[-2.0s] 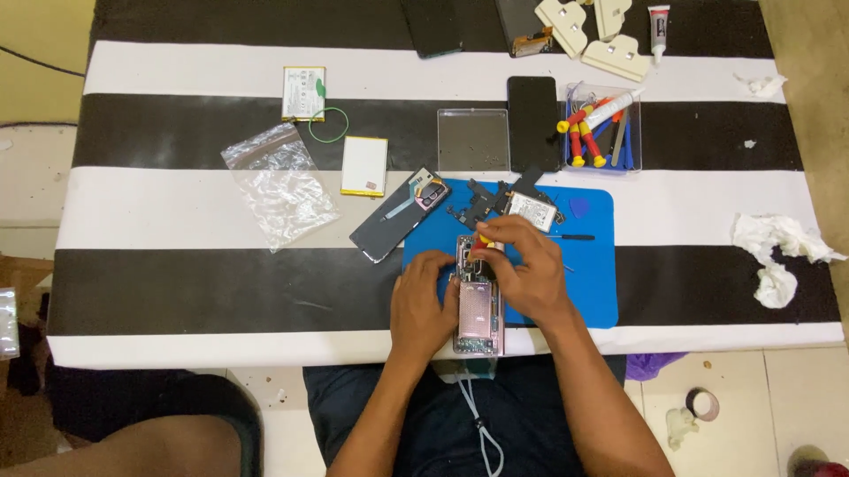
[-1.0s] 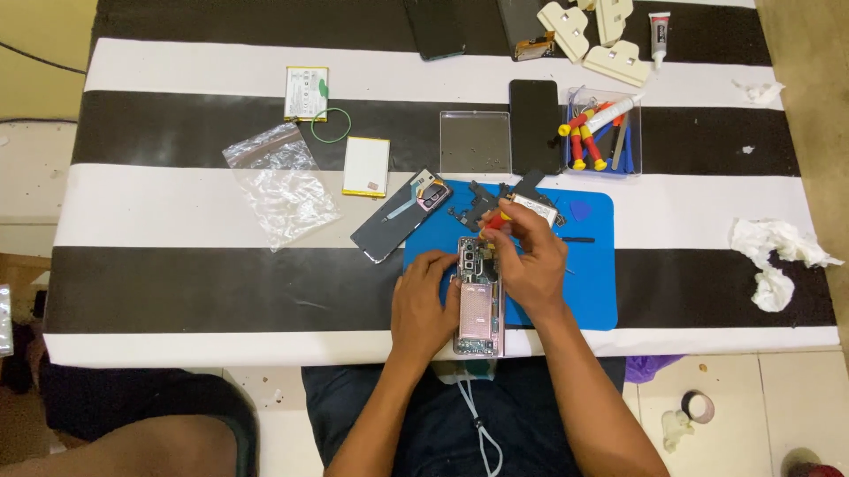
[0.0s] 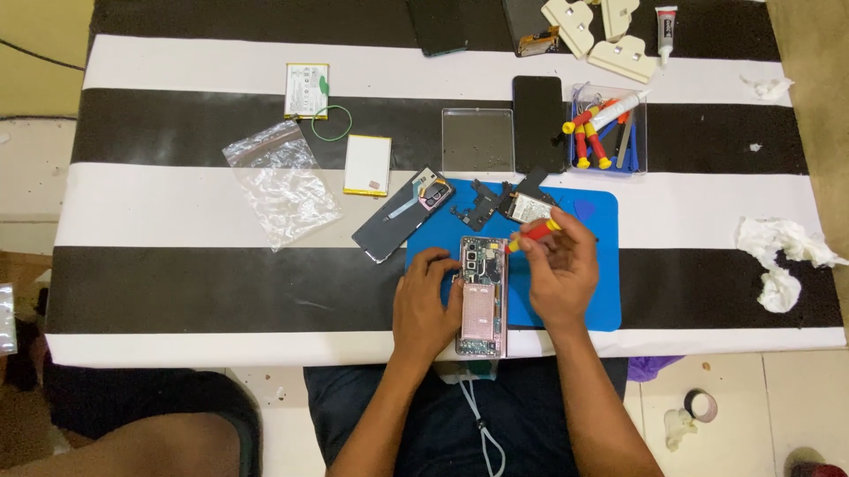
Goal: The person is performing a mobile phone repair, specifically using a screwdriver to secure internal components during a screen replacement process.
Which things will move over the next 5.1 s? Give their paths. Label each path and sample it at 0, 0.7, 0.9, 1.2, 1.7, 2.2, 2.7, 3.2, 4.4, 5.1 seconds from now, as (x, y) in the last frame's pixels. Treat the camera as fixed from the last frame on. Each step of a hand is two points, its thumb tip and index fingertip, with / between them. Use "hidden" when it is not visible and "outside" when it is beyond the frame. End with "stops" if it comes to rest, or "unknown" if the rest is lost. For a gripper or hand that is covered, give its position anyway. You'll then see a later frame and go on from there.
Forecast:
red and yellow screwdriver: (529, 235) (526, 247) (512, 247) (498, 246) (550, 242) (511, 303) stops
metal tweezers: (572, 271) (572, 271) (572, 271) (572, 271) (572, 271) (542, 249) (544, 259) (505, 266) (494, 258) (502, 199)
right hand: (527, 239)/(558, 207) (505, 246)/(533, 215) (493, 248)/(518, 218) (493, 249)/(515, 220) (552, 241)/(596, 204) (547, 263)/(542, 250) (556, 260)/(547, 256) (500, 269)/(493, 273) (493, 261)/(494, 269) (510, 195)/(511, 203)

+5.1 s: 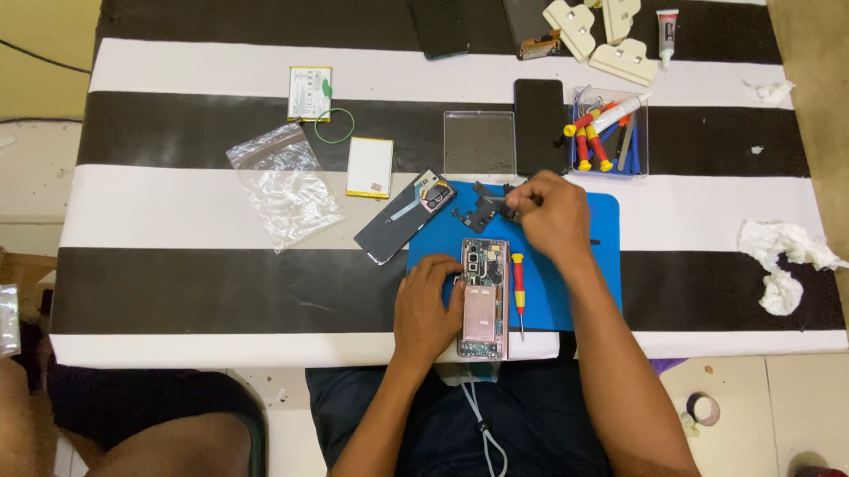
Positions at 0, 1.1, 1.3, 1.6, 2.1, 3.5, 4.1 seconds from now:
metal tweezers: (504, 201) (496, 260) (499, 264) (501, 267) (511, 201) (507, 165) (501, 165)
right hand: (513, 197)/(513, 205) (495, 262)/(494, 262) (497, 265)/(496, 269) (503, 265)/(500, 266) (517, 204)/(512, 193) (523, 176)/(514, 172) (519, 168)/(511, 168)

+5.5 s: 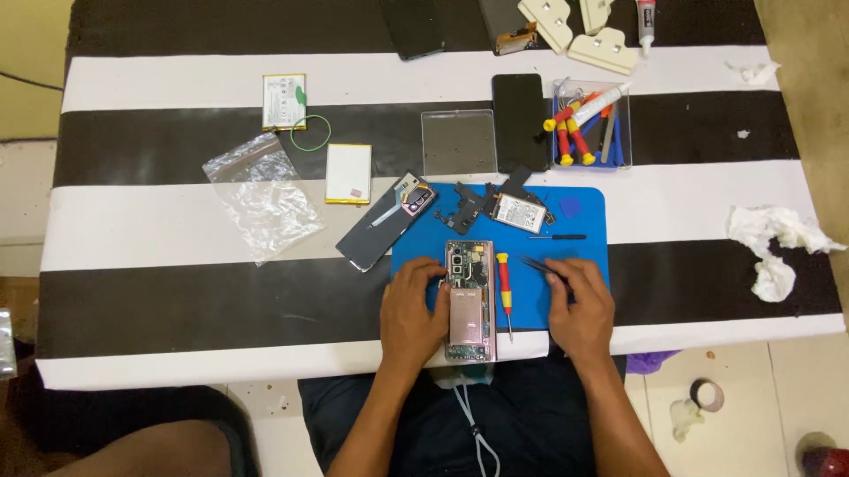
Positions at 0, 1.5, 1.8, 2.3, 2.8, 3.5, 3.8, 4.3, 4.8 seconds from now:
metal tweezers: (539, 266) (539, 271) (566, 286) (581, 288) (596, 293) (512, 298) (489, 295) (473, 309) (476, 308)
right hand: (554, 273)/(547, 262) (558, 285)/(549, 268) (574, 302)/(579, 291) (566, 290)/(571, 281) (574, 289)/(579, 283) (492, 293)/(492, 285) (469, 290)/(470, 282) (459, 305)/(464, 305) (464, 302)/(470, 305)

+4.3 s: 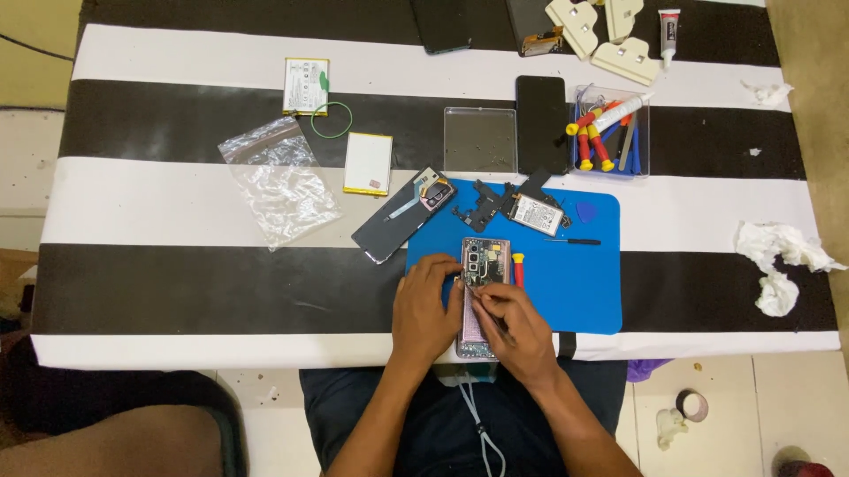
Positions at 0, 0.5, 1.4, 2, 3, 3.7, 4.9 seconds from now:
metal tweezers: (488, 307) (492, 307) (503, 314) (514, 314) (536, 294) (533, 292) (514, 314)
right hand: (474, 303)/(480, 304) (480, 300)/(486, 303) (484, 301)/(490, 301) (496, 299)/(504, 304) (511, 291)/(516, 286) (509, 292)/(514, 288) (504, 301)/(510, 317)

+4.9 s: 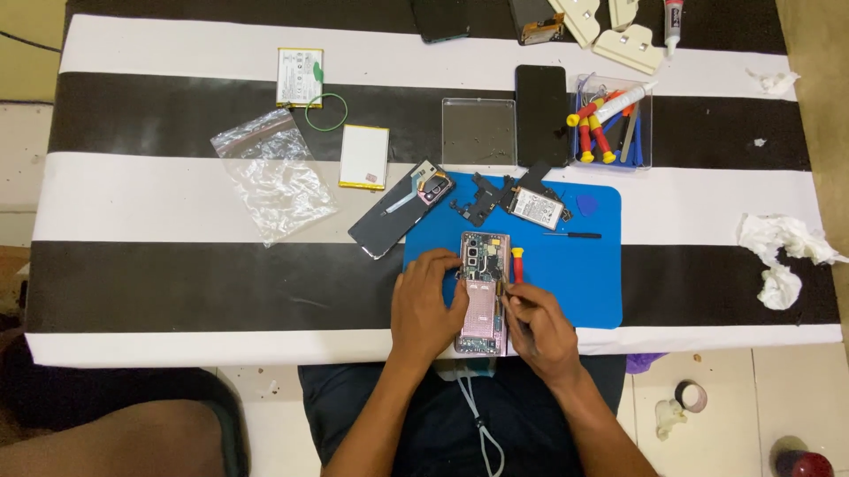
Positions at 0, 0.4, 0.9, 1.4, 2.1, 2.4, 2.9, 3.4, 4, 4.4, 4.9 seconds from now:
metal tweezers: (513, 311) (532, 314) (528, 313) (510, 322) (509, 332) (511, 329) (507, 308) (555, 322) (550, 326) (555, 321) (535, 356)
left hand: (460, 282)/(460, 267) (459, 281)/(460, 267) (460, 281)/(460, 267) (461, 284)/(460, 265) (463, 285)/(459, 266) (463, 286)/(459, 266) (460, 282)/(461, 266) (469, 300)/(454, 286) (495, 300)/(456, 260) (500, 288)/(452, 252) (490, 287)/(458, 253)
right hand: (503, 298)/(509, 314) (513, 299)/(520, 306) (508, 298)/(513, 300) (497, 313)/(503, 309) (495, 316)/(504, 322) (497, 316)/(505, 315) (492, 299)/(498, 293) (529, 318)/(527, 320) (528, 328)/(527, 325) (531, 321)/(528, 318) (514, 352)/(521, 342)

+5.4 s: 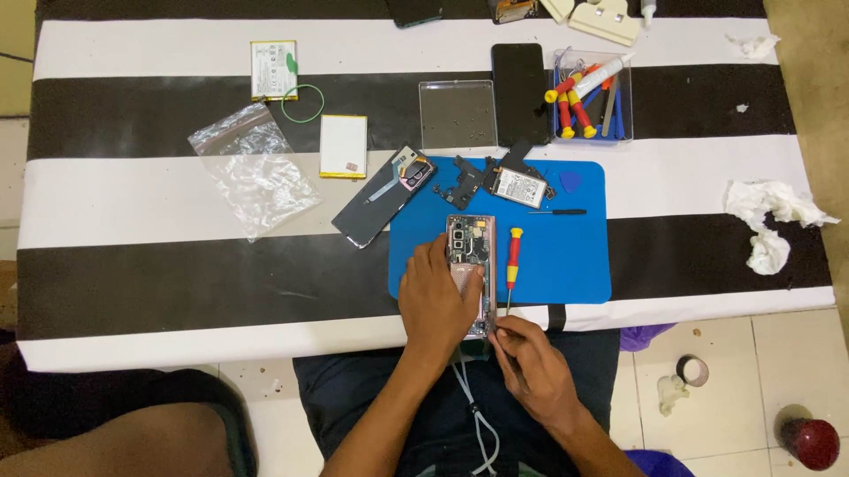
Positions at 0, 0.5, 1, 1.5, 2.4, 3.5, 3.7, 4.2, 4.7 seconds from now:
metal tweezers: (507, 352) (503, 358) (506, 354) (507, 353) (524, 335) (522, 310) (519, 309) (544, 298) (537, 302)
left hand: (478, 268)/(445, 238) (466, 263)/(447, 238) (459, 266)/(447, 239) stops
right hand: (491, 344)/(501, 333) (490, 338)/(500, 341) (491, 333)/(501, 339) (494, 332)/(504, 340) (501, 320)/(508, 320) (503, 298)/(519, 311) (501, 298)/(516, 309) (513, 288)/(526, 294) (513, 291)/(524, 301)

